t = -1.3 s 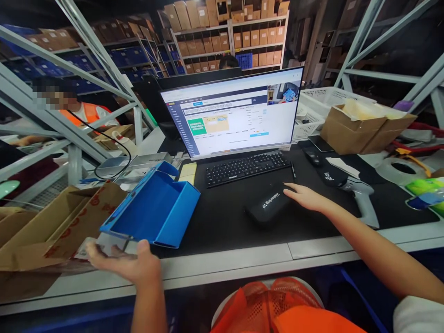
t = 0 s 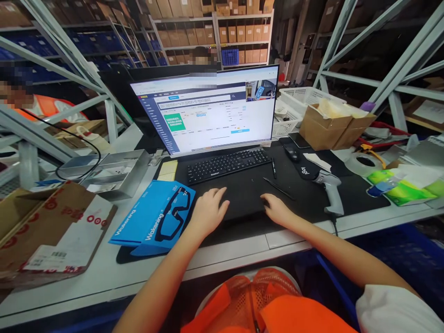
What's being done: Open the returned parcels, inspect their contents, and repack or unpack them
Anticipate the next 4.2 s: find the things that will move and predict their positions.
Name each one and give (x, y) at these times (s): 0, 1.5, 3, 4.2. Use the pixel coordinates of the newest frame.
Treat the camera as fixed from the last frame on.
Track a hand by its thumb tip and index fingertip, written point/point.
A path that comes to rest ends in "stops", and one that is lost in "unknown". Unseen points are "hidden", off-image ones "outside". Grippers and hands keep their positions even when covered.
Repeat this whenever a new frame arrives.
thin-rimmed lens insert frame: hidden hidden (254, 189) (270, 179)
left hand: (229, 202)/(225, 190) (213, 185)/(227, 180) (233, 219)/(234, 192) (235, 214)/(237, 206)
right hand: (265, 206)/(257, 199) (260, 200)/(267, 207) (255, 199)/(257, 199) (284, 178)/(279, 181)

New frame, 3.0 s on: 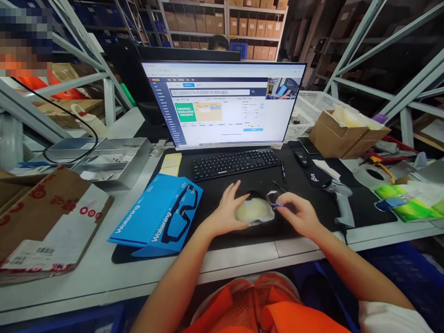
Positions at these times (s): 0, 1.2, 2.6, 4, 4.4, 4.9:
black zippered glasses case: (254, 215) (258, 220) (262, 222) (267, 220) (269, 217) (275, 223)
thin-rimmed lens insert frame: (275, 196) (285, 186) (272, 185) (286, 192) stops
pale yellow wrapped lens: (254, 211) (254, 211) (254, 211) (254, 211) (251, 200) (288, 204)
left hand: (248, 226)/(250, 196) (250, 220)/(253, 212) (283, 200)/(279, 206) (252, 222)/(258, 213) (256, 204)/(258, 204) (291, 209)/(284, 201)
right hand: (278, 207)/(279, 207) (308, 187)/(300, 189) (295, 197)/(291, 195) (285, 208)/(269, 203) (294, 200)/(275, 200) (291, 218)/(288, 187)

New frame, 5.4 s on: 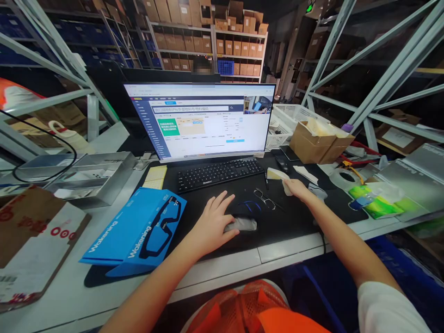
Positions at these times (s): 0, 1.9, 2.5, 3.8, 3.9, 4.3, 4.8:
black zippered glasses case: (239, 227) (233, 230) (234, 229) (236, 224) (235, 225) (231, 227) (229, 227)
gray drawstring pouch: (242, 224) (224, 196) (250, 183) stops
small white label card: hidden (233, 227) (233, 227) (237, 233) (236, 233) (208, 235) (223, 218)
left hand: (235, 229)/(233, 226) (222, 194)/(225, 184) (253, 178)/(248, 178) (231, 241)/(237, 225) (231, 242)/(238, 224) (206, 253)/(206, 223) (200, 259)/(190, 230)
right hand: (284, 180)/(283, 185) (256, 223)/(247, 205) (258, 223)/(251, 204) (251, 245)/(246, 240) (252, 246)/(246, 240) (252, 242)/(245, 230) (231, 226)/(220, 219)

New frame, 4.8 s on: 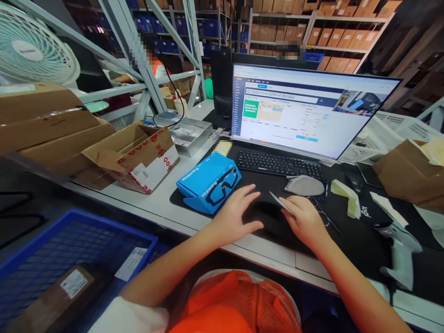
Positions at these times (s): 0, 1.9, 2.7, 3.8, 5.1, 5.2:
black zippered glasses case: (267, 215) (267, 215) (270, 214) (269, 213) (272, 176) (272, 176)
left hand: (256, 221)/(256, 195) (209, 208)/(208, 184) (262, 220)/(274, 208) (257, 212)/(255, 219) (261, 206)/(266, 200) (269, 211)/(275, 205)
right hand: (286, 211)/(278, 200) (323, 209)/(326, 213) (287, 219)/(280, 215) (283, 226)/(279, 224) (339, 188)/(339, 188) (332, 188)/(333, 185)

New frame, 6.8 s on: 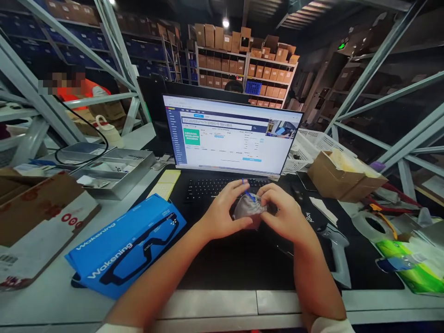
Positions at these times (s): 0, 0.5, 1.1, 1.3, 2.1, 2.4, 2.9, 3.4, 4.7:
gray drawstring pouch: (248, 209) (253, 229) (248, 238) (248, 222) (240, 207) (240, 211) (239, 199) (254, 180) (227, 216)
white protective sleeve: hidden hidden hidden hidden (238, 211) (238, 215) (241, 204) hidden (305, 163)
left hand: (253, 221)/(252, 188) (248, 223)/(240, 222) (239, 215)/(233, 227) (239, 214)/(228, 221) (227, 203)/(240, 193) (229, 198)/(239, 193) (237, 203)/(239, 182) (239, 201)/(236, 175) (223, 229)/(217, 238)
right hand: (267, 211)/(265, 210) (260, 212)/(261, 217) (258, 209)/(266, 217) (260, 211)/(273, 219) (244, 220)/(239, 202) (240, 228)/(238, 223) (241, 218)/(240, 215) (282, 178)/(274, 180) (335, 166)/(333, 172)

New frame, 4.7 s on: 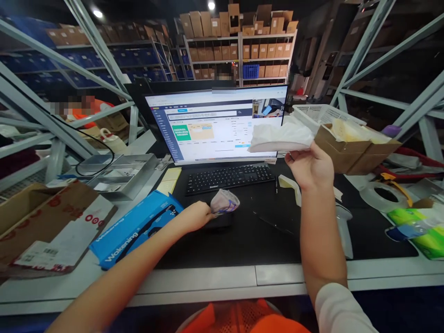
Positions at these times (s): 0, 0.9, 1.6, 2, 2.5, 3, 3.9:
gray drawstring pouch: (223, 203) (250, 186) stops
white protective sleeve: (280, 138) (257, 160) (227, 162) (232, 175) (230, 176) (231, 167) (221, 192)
left hand: (214, 214)/(210, 222) (235, 203)/(234, 190) (220, 179)/(211, 165) (219, 187)/(214, 169) (218, 189)/(215, 169) (198, 164)/(209, 161) (203, 179)/(204, 176)
right hand: (310, 136)/(309, 142) (285, 144)/(278, 144) (246, 159)/(245, 165) (244, 176)/(246, 183) (251, 182)/(249, 184) (246, 164)/(243, 159) (282, 143)/(282, 147)

